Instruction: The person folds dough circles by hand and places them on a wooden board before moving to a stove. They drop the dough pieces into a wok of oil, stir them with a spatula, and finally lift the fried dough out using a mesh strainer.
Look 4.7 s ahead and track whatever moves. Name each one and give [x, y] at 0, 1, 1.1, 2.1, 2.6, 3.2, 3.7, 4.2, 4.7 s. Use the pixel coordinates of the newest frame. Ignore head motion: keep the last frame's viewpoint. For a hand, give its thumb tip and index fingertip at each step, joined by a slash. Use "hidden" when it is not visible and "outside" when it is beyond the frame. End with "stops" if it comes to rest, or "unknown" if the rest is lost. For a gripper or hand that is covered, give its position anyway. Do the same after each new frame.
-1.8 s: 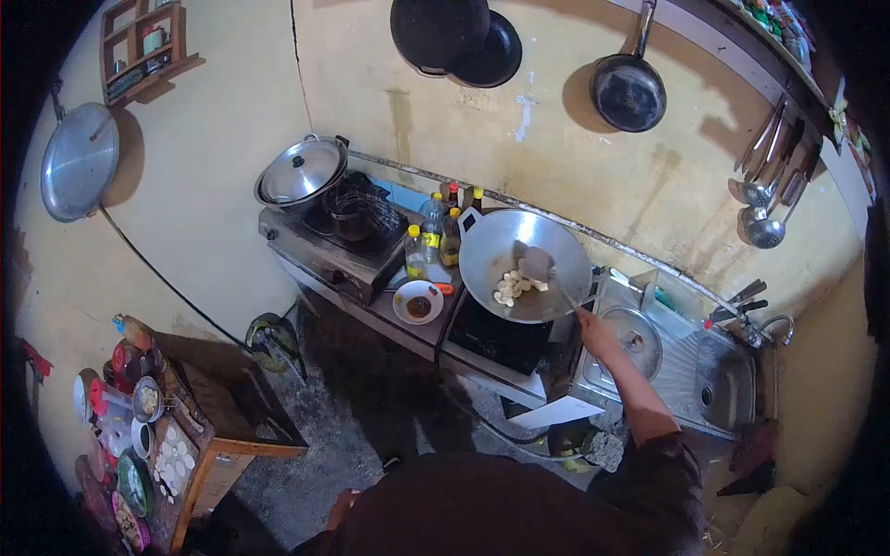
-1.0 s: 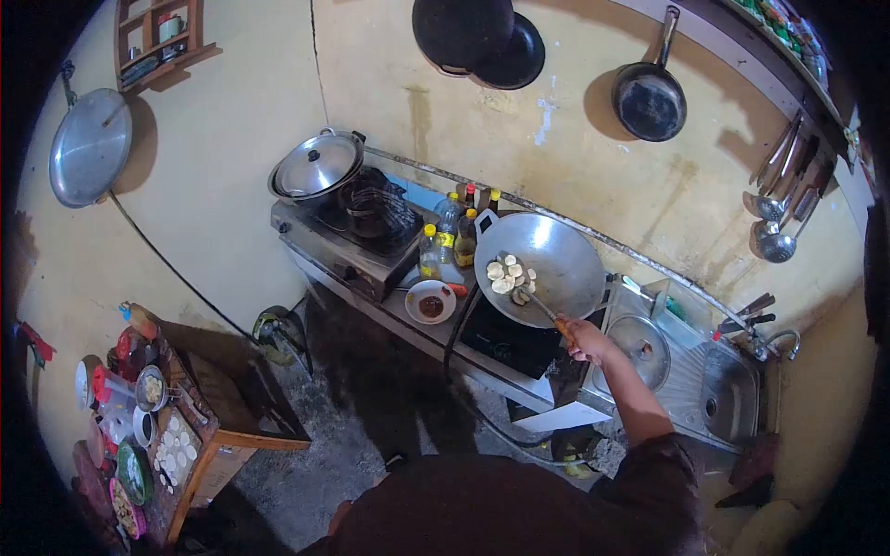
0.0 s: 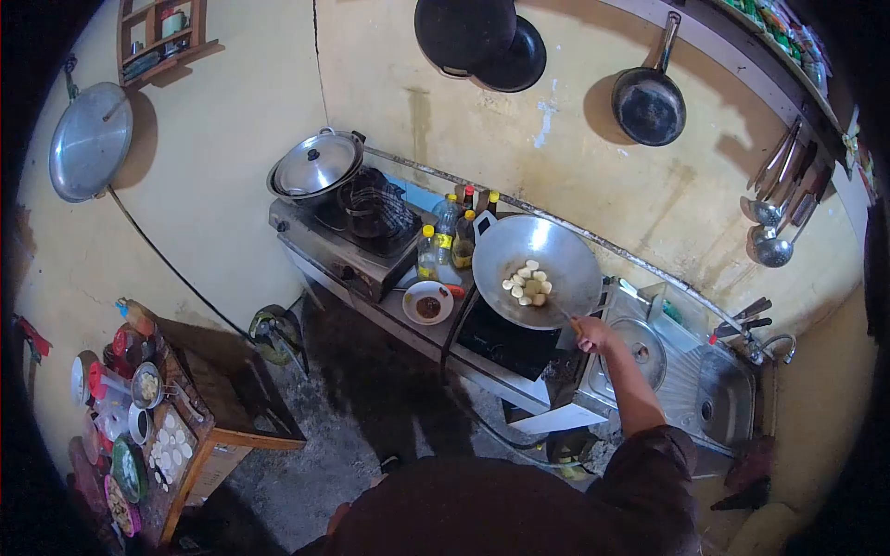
metal spatula with wooden handle: [559, 309] [570, 287] [572, 285] [546, 312] [569, 332] [561, 304] [545, 310] [566, 313] [595, 280]
round mesh strainer: [147, 386] [147, 386] [147, 386] [147, 386] [144, 379] [248, 321] [431, 287] [485, 271] [519, 272]
batch of fried dough pieces: [528, 284] [531, 285] [531, 285] [531, 285] [531, 285] [530, 283] [509, 285] [525, 291] [553, 262]
left hand: [360, 513]/[351, 514] [387, 501]/[383, 497] [388, 494]/[384, 492] [165, 391]/[177, 392] [162, 388]/[163, 390] [250, 381]/[251, 395] [405, 353]/[403, 368] [458, 325]/[456, 337] [501, 314]/[495, 319]
right hand: [579, 320]/[571, 319] [586, 340]/[584, 321] [585, 343]/[584, 325] [541, 353]/[547, 345] [558, 377]/[569, 371] [574, 324]/[574, 321] [577, 330]/[566, 323] [602, 332]/[590, 323] [632, 296]/[621, 290]

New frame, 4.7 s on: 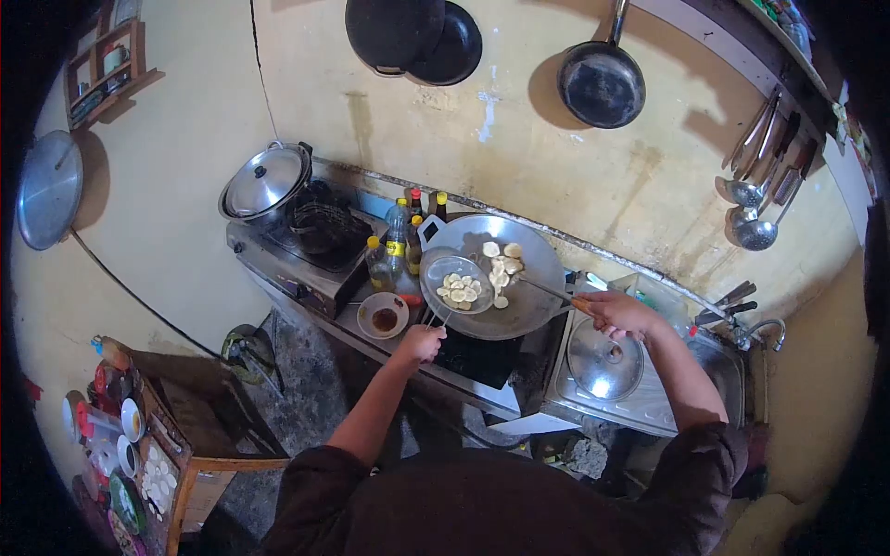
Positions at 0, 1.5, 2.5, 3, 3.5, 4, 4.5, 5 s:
metal spatula with wooden handle: [544, 289] [496, 325] [552, 296] [544, 273] [536, 301] [506, 325] [502, 334] [522, 323]
round mesh strainer: [456, 286] [468, 264] [461, 287] [476, 284] [477, 267] [469, 268] [466, 272] [458, 277]
batch of fried dough pieces: [502, 267] [463, 281] [482, 279] [469, 280] [470, 263] [461, 265] [459, 269] [451, 274]
left hand: [445, 330]/[439, 336] [449, 316]/[444, 320] [452, 331]/[444, 337] [460, 332]/[455, 333] [458, 318]/[452, 323] [450, 318]/[447, 324] [446, 322]/[443, 327] [440, 324]/[439, 334]
right hand: [587, 306]/[576, 299] [529, 347]/[518, 335] [588, 321]/[577, 310] [569, 325]/[562, 306] [549, 325]/[548, 316] [539, 350]/[528, 340] [535, 357]/[522, 344] [567, 339]/[551, 329]

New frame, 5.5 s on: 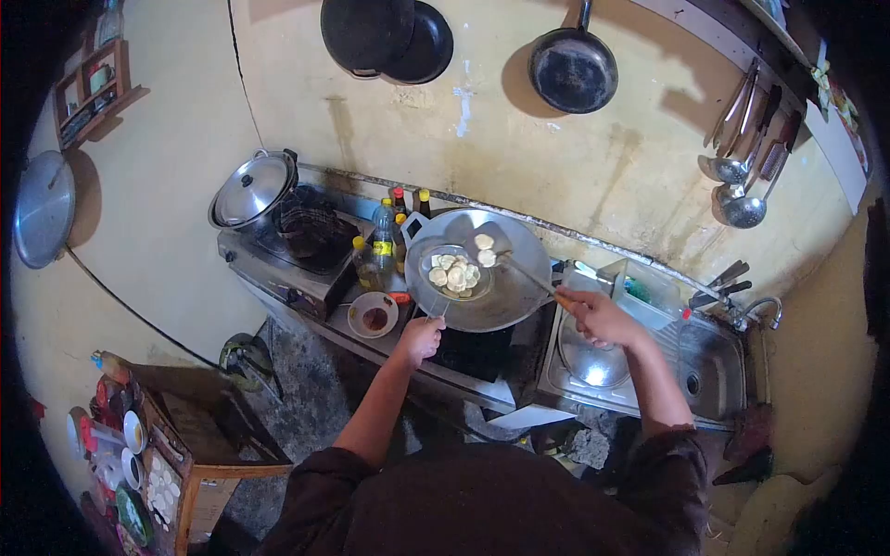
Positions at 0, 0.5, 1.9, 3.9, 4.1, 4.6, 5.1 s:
metal spatula with wooden handle: [530, 275] [547, 260] [557, 345] stops
round mesh strainer: [455, 274] [462, 267] [472, 260] [463, 252] [463, 236] [460, 250] [456, 255]
batch of fried dough pieces: [453, 272] [462, 267] [472, 262] [465, 251] [468, 229] [464, 253] [458, 257]
right hand: [571, 305]/[559, 291] [571, 336]/[579, 300] [595, 399]/[597, 379] [521, 478]/[520, 485] [520, 473]/[519, 481] [529, 468]/[527, 474] [535, 462]/[532, 466]

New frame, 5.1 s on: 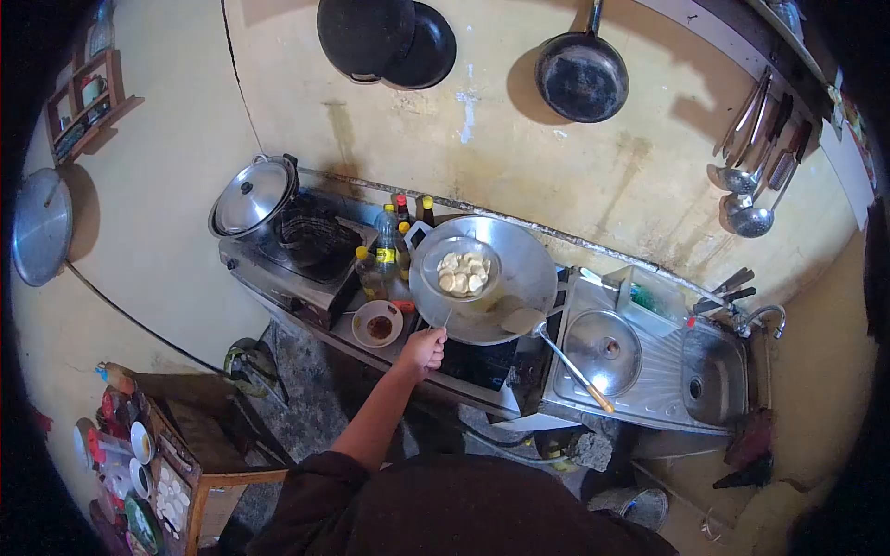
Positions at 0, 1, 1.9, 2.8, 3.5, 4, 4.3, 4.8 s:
round mesh strainer: [462, 271] [460, 249] [466, 261] [224, 291] [137, 445] stops
batch of fried dough pieces: [463, 274] [468, 244] [474, 255] [239, 280] [140, 438] stops
left hand: [445, 328]/[439, 340] [441, 322]/[434, 334] [442, 330]/[436, 342] [194, 361]/[196, 375] [144, 479]/[148, 485] [159, 515]/[158, 514] [166, 507]/[161, 498] [169, 504]/[163, 492]
right hand: [539, 469]/[536, 472] [527, 478]/[531, 479] [528, 496]/[532, 493] [408, 513]/[413, 510] [381, 532]/[385, 524] [295, 548]/[299, 540] [175, 504]/[171, 495] [169, 491]/[168, 487]

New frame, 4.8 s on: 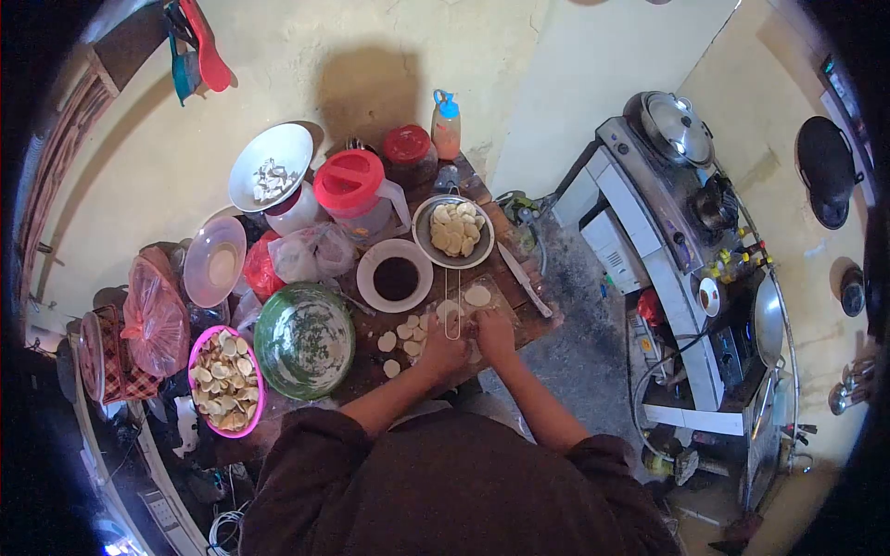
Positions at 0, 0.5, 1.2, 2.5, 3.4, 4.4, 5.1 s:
flat dough circle: [502, 347] [502, 347] [502, 347] [502, 347] hidden [500, 346] [692, 392]
flat dough circle: [438, 348] [438, 348] [438, 348] [438, 348] [438, 348] hidden [580, 377]
left hand: [466, 347]/[468, 324] [466, 360]/[459, 341] [453, 371]/[457, 371] [431, 347]/[436, 335] [428, 348]/[434, 330] [434, 348]/[437, 341] [581, 368]/[580, 361]
right hand: [475, 327]/[477, 321] [471, 346]/[472, 343] [462, 373]/[463, 367] [464, 378]/[465, 370] [474, 329]/[474, 319] [505, 344]/[514, 344] [694, 400]/[695, 392]

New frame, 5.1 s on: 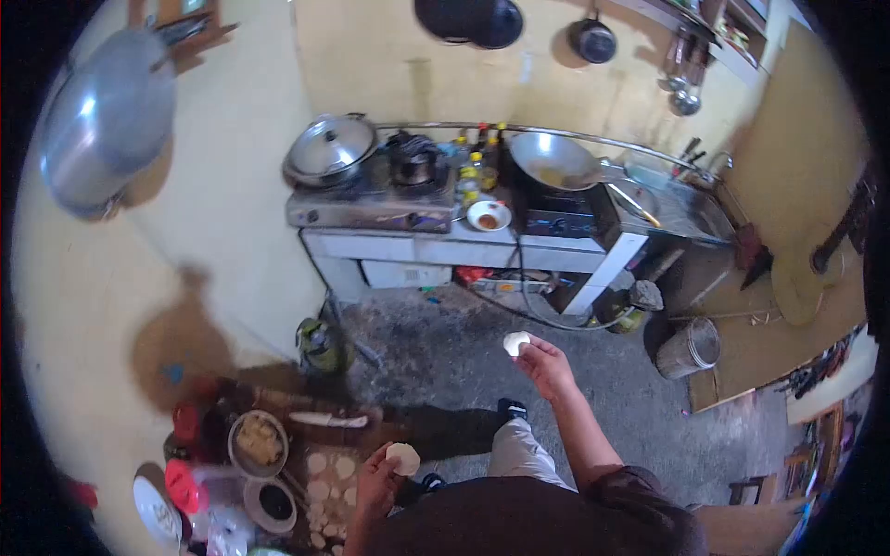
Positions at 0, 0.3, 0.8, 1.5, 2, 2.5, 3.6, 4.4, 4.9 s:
flat dough circle: [516, 343] [617, 275] [595, 171] [558, 182] stops
flat dough circle: [403, 459] [501, 355] [531, 267] [489, 209] [494, 203] [553, 158] [550, 151] [548, 160] [554, 139]
left hand: [392, 456]/[392, 448] [498, 352]/[498, 344] [529, 260]/[526, 259] [488, 202]/[483, 203] [492, 195]/[488, 197] [550, 159]/[547, 158] [539, 226]/[533, 226] [545, 241]/[537, 241] [540, 237]/[533, 237]
right hand: [525, 347]/[522, 335] [623, 278]/[617, 274] [594, 171]/[594, 169] [560, 177]/[560, 179] [558, 178]/[558, 178] [557, 159]/[551, 161] [553, 153]/[553, 152] [548, 157]/[548, 156] [579, 130]/[578, 130]

